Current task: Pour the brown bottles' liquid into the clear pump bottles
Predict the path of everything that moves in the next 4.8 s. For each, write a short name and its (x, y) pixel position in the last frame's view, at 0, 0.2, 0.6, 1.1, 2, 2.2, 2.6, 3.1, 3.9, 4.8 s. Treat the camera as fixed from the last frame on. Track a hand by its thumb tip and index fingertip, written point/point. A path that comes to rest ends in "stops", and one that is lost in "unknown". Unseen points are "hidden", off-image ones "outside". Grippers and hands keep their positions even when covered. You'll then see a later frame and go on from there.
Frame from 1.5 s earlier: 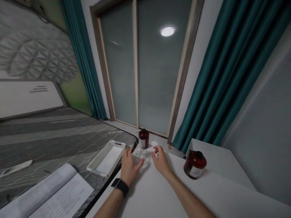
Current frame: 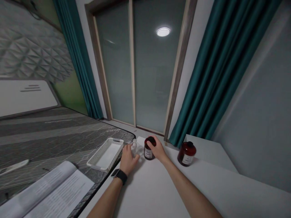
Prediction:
brown bottle with white label: (150, 149) (154, 156) (172, 182) (191, 205) outside outside outside outside outside outside
clear faceted pump bottle: (135, 151) (139, 152) (153, 161) (162, 164) stops
small black screw cap: (151, 140) (156, 147) (173, 170) (193, 190) (205, 211) (204, 209) (203, 208) (200, 203) stops
white pump head with tube: (134, 144) (138, 145) (153, 152) (162, 154) stops
left hand: (135, 154)/(135, 146) (139, 157)/(138, 148) (153, 165)/(150, 154) (152, 164)/(152, 152) (203, 209)/(207, 203) (203, 209)/(205, 203) (203, 206)/(196, 199) (190, 200)/(190, 192) stops
right hand: (148, 142)/(148, 137) (152, 148)/(152, 143) (170, 171)/(169, 160) (188, 192)/(186, 175) outside/(191, 187) outside/(191, 190) outside/(192, 191) (216, 208)/(208, 186) (209, 206)/(200, 184) (204, 213)/(204, 185)

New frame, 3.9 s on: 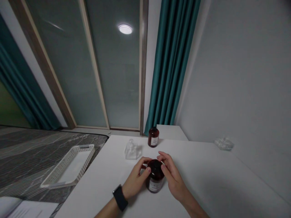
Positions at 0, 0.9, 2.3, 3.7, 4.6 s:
small black screw cap: (156, 165) (156, 164) (156, 164) (173, 155) (172, 156)
left hand: (151, 167)/(154, 162) (152, 167)/(154, 162) (152, 167)/(154, 162) (151, 166)/(154, 162) (145, 160)/(145, 163)
right hand: (162, 164)/(158, 154) (160, 170)/(160, 153) (159, 167)/(158, 161) (175, 157)/(172, 153) (158, 176)/(160, 159)

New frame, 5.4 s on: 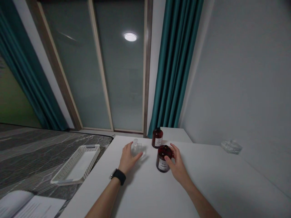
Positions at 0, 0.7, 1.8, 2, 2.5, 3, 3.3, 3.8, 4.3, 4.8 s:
brown bottle with white label: (164, 159) (164, 155) stops
clear faceted pump bottle: (138, 151) (142, 157) (151, 173) (151, 173) (152, 175) stops
white pump head with tube: (135, 143) (141, 149) (152, 166) stops
left hand: (140, 152)/(135, 143) (143, 163)/(141, 152) (153, 173)/(155, 163) (154, 172)/(156, 167) (157, 173)/(153, 171) (152, 172)/(149, 166) (153, 173)/(149, 152) (153, 174)/(151, 154) (153, 174)/(152, 156) (152, 172)/(152, 156)
right hand: (166, 155)/(171, 145) (168, 153)/(172, 144) (156, 185)/(156, 159) (157, 186)/(156, 161) (154, 188)/(155, 166) (155, 185)/(156, 164) stops

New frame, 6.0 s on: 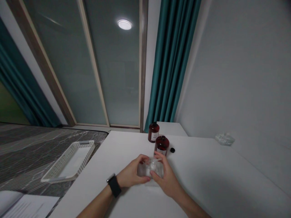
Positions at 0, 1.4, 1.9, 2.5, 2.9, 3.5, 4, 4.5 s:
white pump head with tube: (154, 163) (167, 156) (168, 156) (186, 145) (182, 148) (180, 152) stops
right hand: (153, 171)/(155, 153) (166, 155)/(170, 147) (166, 155)/(170, 147) (186, 145)/(193, 138) (180, 147)/(182, 145) (178, 155)/(176, 149) (181, 158)/(179, 145) (178, 153)/(178, 143)

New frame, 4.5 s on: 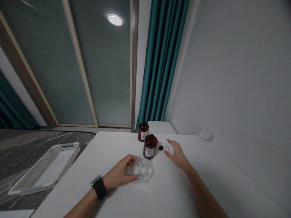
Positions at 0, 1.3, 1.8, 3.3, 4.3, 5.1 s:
brown bottle with white label: (150, 147) (149, 148) (149, 150) (152, 157) (154, 159) (153, 161)
clear faceted pump bottle: (139, 170) (135, 165) (134, 164) (134, 164) (137, 165) (132, 164)
left hand: (135, 177)/(137, 163) (131, 170)/(132, 157) (131, 169)/(133, 156) (132, 169)/(133, 156) (137, 172)/(135, 158) (133, 169)/(131, 156)
right hand: (166, 151)/(166, 141) (149, 143)/(155, 140) (150, 146)/(152, 139) (148, 158)/(156, 142) (149, 160)/(155, 146) (149, 168)/(152, 147)

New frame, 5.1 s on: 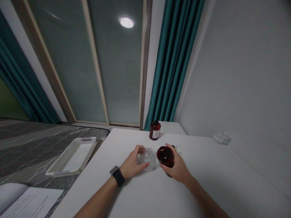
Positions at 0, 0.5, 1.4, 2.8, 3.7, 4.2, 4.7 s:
clear faceted pump bottle: (146, 159) (148, 160) (150, 163) (151, 164) (150, 163) stops
left hand: (147, 163)/(145, 152) (149, 167)/(147, 152) (152, 174)/(150, 155) (154, 176)/(151, 158) (152, 173)/(149, 158) (152, 171)/(149, 157) (152, 170)/(149, 156)
right hand: (162, 164)/(165, 145) (162, 168)/(164, 147) (166, 172)/(164, 150) (170, 174)/(160, 151) (168, 172)/(158, 149) (168, 170)/(158, 148) (168, 169)/(157, 147)

